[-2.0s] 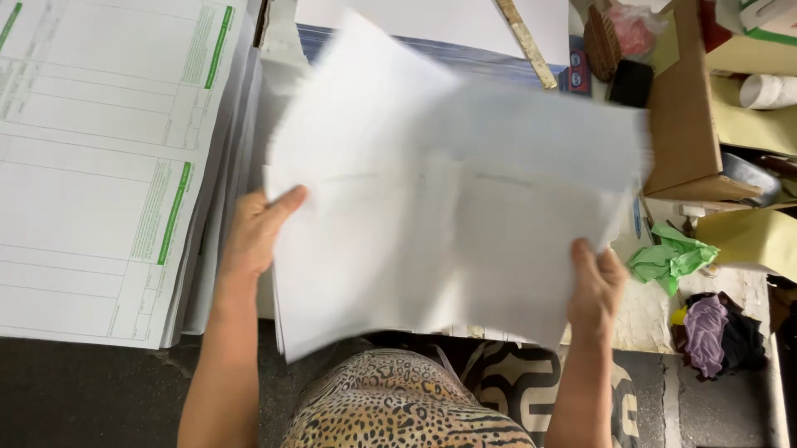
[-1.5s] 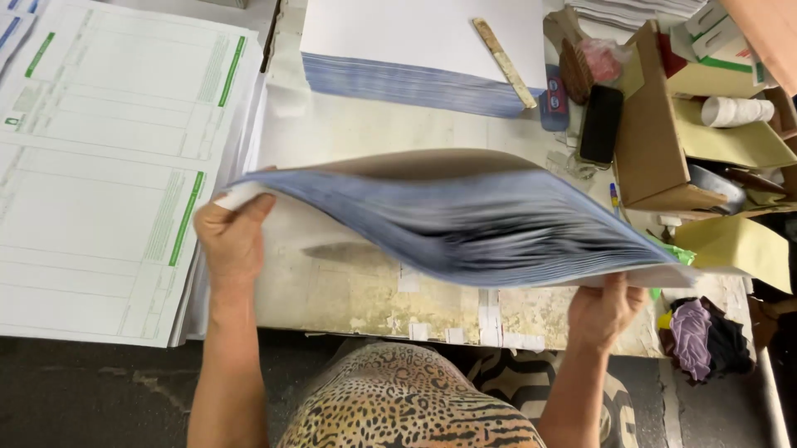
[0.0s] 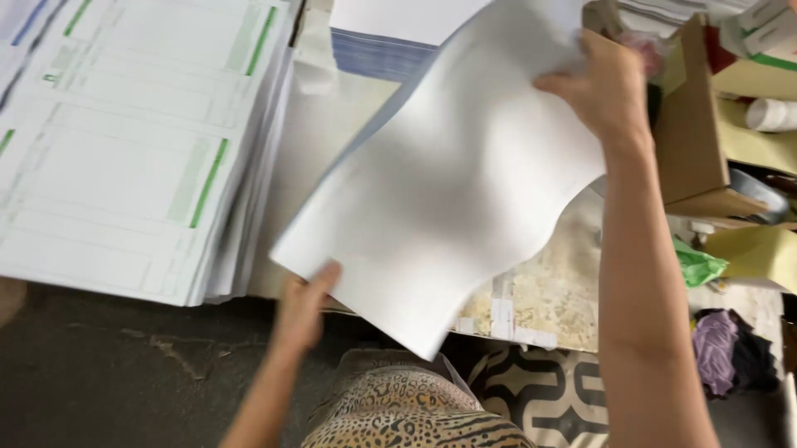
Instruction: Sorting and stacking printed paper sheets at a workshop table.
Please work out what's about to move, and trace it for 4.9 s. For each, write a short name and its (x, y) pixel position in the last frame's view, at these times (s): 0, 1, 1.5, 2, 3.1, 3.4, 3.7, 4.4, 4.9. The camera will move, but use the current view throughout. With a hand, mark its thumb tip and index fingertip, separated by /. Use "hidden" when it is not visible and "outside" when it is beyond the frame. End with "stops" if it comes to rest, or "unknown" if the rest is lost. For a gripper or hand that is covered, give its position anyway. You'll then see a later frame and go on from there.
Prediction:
stack of printed paper sheets: (442, 180) (444, 219) (423, 243) (433, 251) (544, 152) (544, 150) (577, 76) (509, 126) (501, 134)
brown cardboard sheet: hidden hidden (464, 156) (477, 151) hidden hidden hidden (438, 210) (446, 206)
left hand: (334, 267)/(336, 258) (365, 263)/(374, 260) (372, 217)/(366, 203) (407, 193)/(404, 169) (415, 135)/(414, 152) (436, 144)/(419, 106) (434, 36)/outside (339, 180)/(336, 167) (374, 184)/(342, 145)
right hand: (543, 85)/(571, 44) (486, 289)/(514, 262) (482, 258)/(499, 221) (485, 220)/(501, 198) (645, 227)/(666, 204) (630, 222)/(646, 208) (662, 152)/(677, 143) (542, 202)/(592, 177) (528, 215)/(542, 193)

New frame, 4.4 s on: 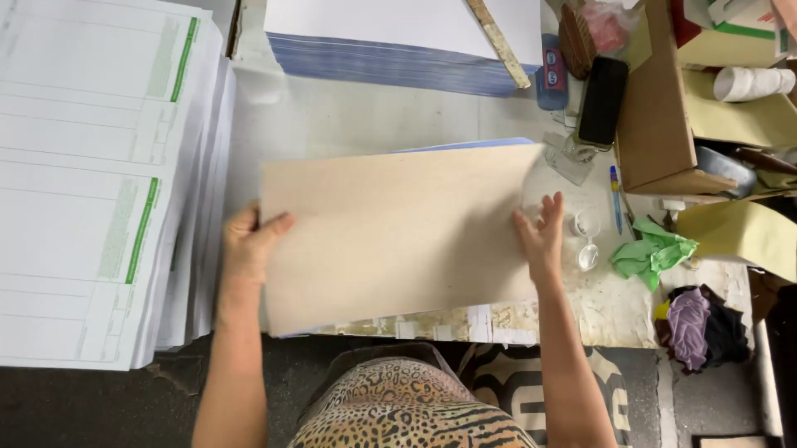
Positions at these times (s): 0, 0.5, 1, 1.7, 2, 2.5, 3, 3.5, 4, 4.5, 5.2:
stack of printed paper sheets: (467, 144) (460, 152) (465, 127) (434, 168) (424, 165) (286, 320) (430, 253) (564, 133) (426, 200) (421, 191) (430, 154)
brown cardboard sheet: (401, 236) (409, 232) (423, 223) (425, 240) (413, 235) (424, 217) (364, 258) (464, 262) (418, 282) (411, 277) (433, 249)
left hand: (292, 217)/(289, 202) (330, 218)/(291, 180) (252, 244)/(251, 250) (268, 229)/(258, 218) (263, 233)/(255, 219) (298, 195)/(292, 180) (322, 218)/(318, 197) (312, 195)/(313, 185) (318, 276)/(312, 246) (319, 272)/(315, 271) (284, 267)/(280, 262)
right hand: (510, 216)/(559, 188) (497, 231)/(510, 206) (589, 264)/(583, 255) (582, 260)/(599, 249) (554, 256)/(570, 240) (543, 239)/(546, 221) (498, 289)/(465, 279) (643, 255)/(638, 229) (517, 273)/(518, 252) (517, 270)/(521, 266) (593, 279)/(597, 283)

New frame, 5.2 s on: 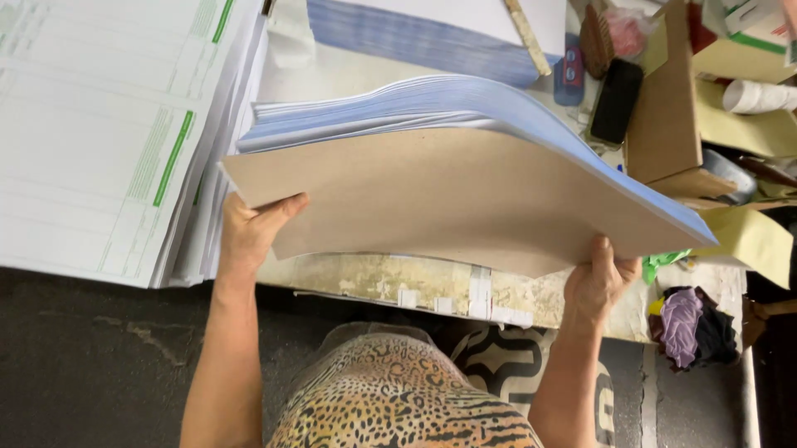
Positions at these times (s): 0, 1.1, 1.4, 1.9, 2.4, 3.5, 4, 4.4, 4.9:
stack of printed paper sheets: (455, 102) (447, 156) (523, 228) (644, 180) (642, 180) (617, 163) (542, 177) (492, 186) (440, 196)
brown cardboard sheet: (448, 199) (417, 228) (366, 254) (443, 228) (481, 211) (445, 202) (429, 178) (323, 130) (323, 130)
left hand: (301, 203)/(298, 197) (327, 185)/(311, 140) (254, 217)/(257, 209) (284, 216)/(289, 203) (362, 179)/(365, 169) (317, 186)/(318, 179) (323, 143)/(310, 114) (325, 118)/(348, 110) (318, 151)/(334, 161)
right hand: (601, 245)/(605, 249) (537, 213)/(521, 219) (526, 224)/(521, 218) (645, 130)/(644, 111) (640, 152)/(636, 144) (623, 148)/(634, 128) unknown

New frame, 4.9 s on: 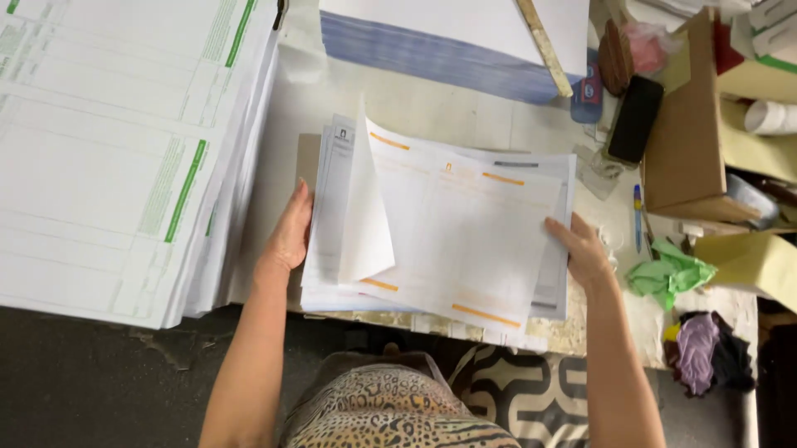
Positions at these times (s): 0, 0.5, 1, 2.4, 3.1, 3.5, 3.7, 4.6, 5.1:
stack of printed paper sheets: (438, 224) (442, 223) (445, 227) (426, 191) (424, 236) (408, 238) (425, 225) (412, 218) (420, 215)
left hand: (308, 182)/(326, 185) (340, 197)/(326, 186) (347, 206)/(339, 193) (261, 193)/(253, 176) (350, 213)/(376, 198) (333, 216)/(334, 166) (333, 198)/(330, 174) (353, 210)/(311, 197) (310, 209)/(313, 203)
right hand: (547, 220)/(547, 208) (540, 215)/(545, 205) (547, 221)/(550, 211) (571, 229)/(579, 222) (516, 225)/(512, 209) (500, 239)/(503, 210) (525, 228)/(530, 194) (494, 222)/(508, 206) (541, 222)/(537, 227)

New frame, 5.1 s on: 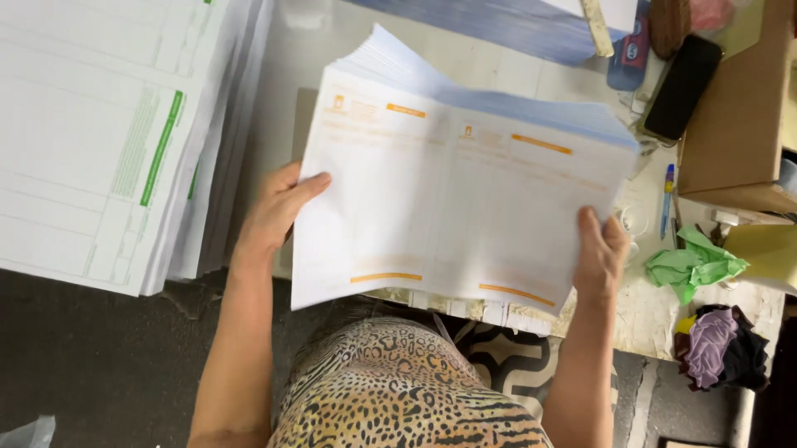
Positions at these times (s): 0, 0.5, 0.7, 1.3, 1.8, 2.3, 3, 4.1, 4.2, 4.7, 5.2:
stack of printed paper sheets: (451, 193) (470, 190) (454, 184) (449, 167) (450, 164) (415, 185) (425, 179) stops
left hand: (325, 175)/(329, 168) (266, 182)/(264, 166) (248, 188)/(216, 119) (260, 154)/(243, 128) (284, 127)/(281, 115) (436, 223)/(443, 202) (501, 285)/(507, 238) (504, 246)/(494, 246) (502, 243)/(493, 246) (497, 234)/(494, 243) (494, 234)/(503, 240)
right hand: (588, 209)/(582, 214) (651, 247)/(650, 249) (631, 234)/(668, 210) (608, 211)/(622, 200) (573, 187)/(584, 175) (517, 189)/(528, 180) (562, 239)/(553, 230) (642, 305)/(631, 292) (640, 304)/(629, 291) stops

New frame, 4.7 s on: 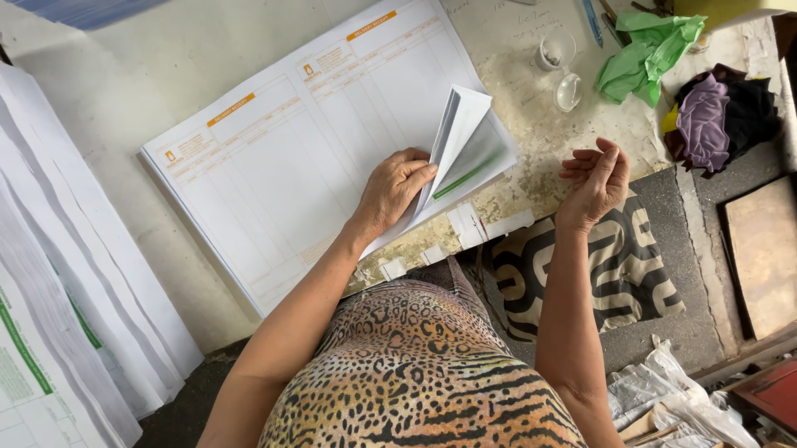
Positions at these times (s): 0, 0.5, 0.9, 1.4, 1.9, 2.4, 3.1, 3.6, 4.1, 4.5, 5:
stack of printed paper sheets: (327, 152) (333, 152) (336, 174) (343, 184) (342, 193) (302, 176) (279, 134) outside outside outside outside
left hand: (433, 167)/(439, 174) (432, 168)/(446, 166) (334, 189)/(334, 162) (198, 210)/(152, 200) (203, 209)/(165, 201) (111, 263)/(80, 254) (101, 242)/(65, 229) (4, 123)/outside outside outside outside
right hand: (616, 151)/(598, 144) (616, 148)/(597, 140) (487, 92)/(487, 79) (457, 110)/(478, 106) (449, 115)/(465, 108) (505, 118)/(509, 111) (472, 98)/(478, 77) outside outside outside outside

